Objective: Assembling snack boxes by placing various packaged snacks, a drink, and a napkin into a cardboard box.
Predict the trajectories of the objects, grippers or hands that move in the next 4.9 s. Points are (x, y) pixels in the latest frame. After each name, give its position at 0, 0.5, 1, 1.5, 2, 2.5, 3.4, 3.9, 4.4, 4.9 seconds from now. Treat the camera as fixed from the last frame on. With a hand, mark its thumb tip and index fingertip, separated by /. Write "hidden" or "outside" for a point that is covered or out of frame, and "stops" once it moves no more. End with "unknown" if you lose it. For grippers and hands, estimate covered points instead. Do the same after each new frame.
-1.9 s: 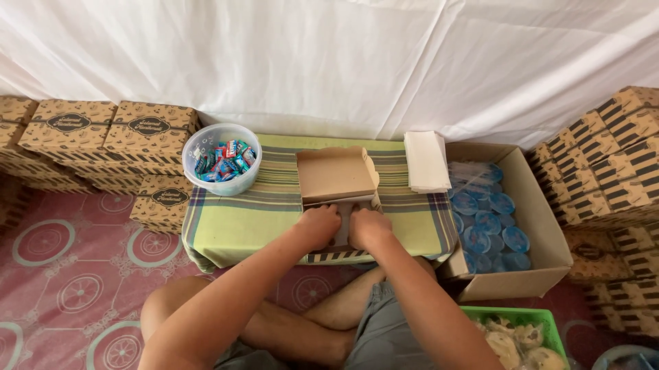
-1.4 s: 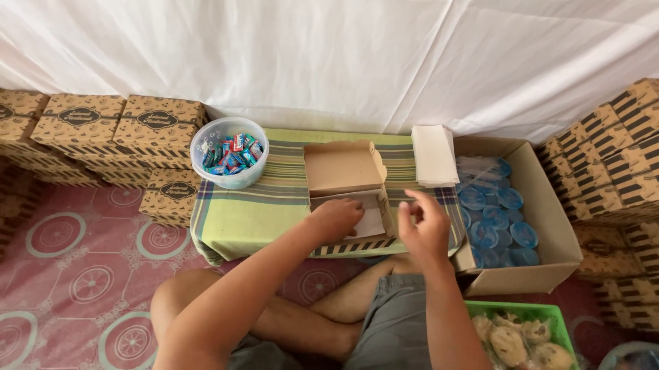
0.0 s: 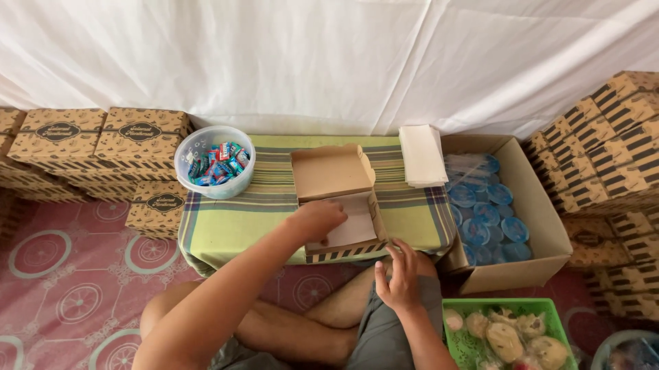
clear water cup with blue lid: hidden hidden hidden hidden (508, 261) (532, 238) (335, 335) (355, 337) (353, 339) (330, 337)
left hand: (322, 240)/(337, 221) (282, 271)/(264, 244) (293, 273)/(271, 242) (293, 276)/(274, 242) (290, 277)/(271, 245) (299, 277)/(276, 252) (353, 349)/(341, 323) (371, 360)/(352, 308) (372, 368)/(366, 331) (340, 348)/(331, 313)
right hand: (378, 262)/(386, 246) (382, 265)/(390, 252) (485, 243)/(496, 231) (496, 265)/(502, 264) (507, 259)/(510, 260) (550, 258)/(546, 260) outside/(328, 344) unknown

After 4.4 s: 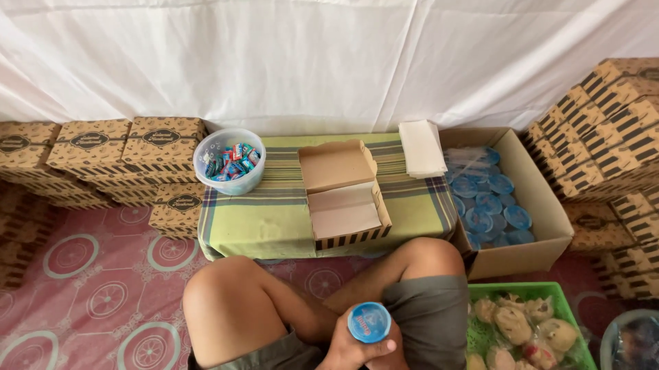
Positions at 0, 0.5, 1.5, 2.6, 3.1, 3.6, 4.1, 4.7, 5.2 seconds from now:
clear water cup with blue lid: (369, 325) (348, 321) (348, 301) (330, 214) (332, 217) (327, 223) (326, 223) (323, 222) (321, 217)
left hand: (390, 347)/(382, 314) (358, 330)/(348, 299) (343, 308)/(339, 277) (337, 257)/(310, 217) (331, 253)/(308, 213) stops
right hand: outside/(349, 355) (360, 342)/(378, 284) (345, 314)/(358, 276) (324, 225)/(343, 198) (330, 225)/(340, 197) (328, 234)/(332, 205) (329, 228)/(330, 205) (323, 234)/(332, 193) (348, 221)/(360, 192)

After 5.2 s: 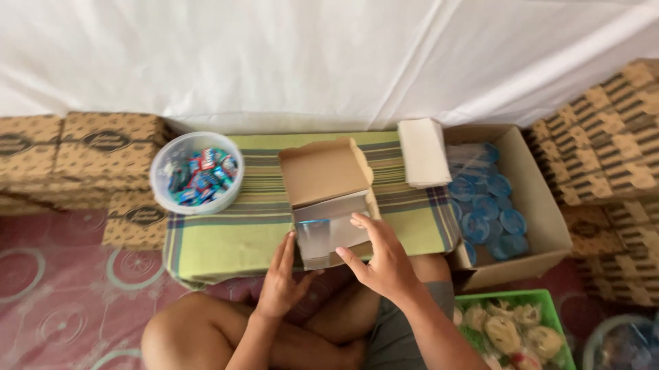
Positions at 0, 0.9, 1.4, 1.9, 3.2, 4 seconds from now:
thin clear straw: hidden hidden (468, 180) (475, 214) (378, 290) (343, 292)
left hand: (318, 274)/(292, 233) (307, 267)/(282, 233) (307, 269)/(282, 235) (311, 269)/(291, 234) (352, 316)/(354, 307) (307, 292)/(296, 279)
right hand: (342, 250)/(355, 215) (459, 188)/(463, 186) (478, 197)/(477, 180) (480, 210)/(491, 187) (393, 287)/(399, 260) (376, 306)/(376, 302)

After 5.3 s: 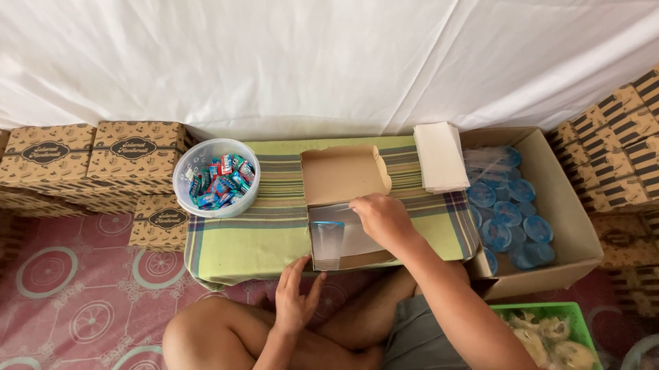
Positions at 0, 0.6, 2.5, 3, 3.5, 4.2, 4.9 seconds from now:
vanilla cake in blue wrapper: hidden hidden outside outside (627, 336) (359, 309) (349, 291)
right hand: (357, 208)/(354, 206) (367, 212)/(358, 207) outside outside (639, 362)/(629, 346) (380, 306)/(385, 296) (379, 304)/(378, 294)

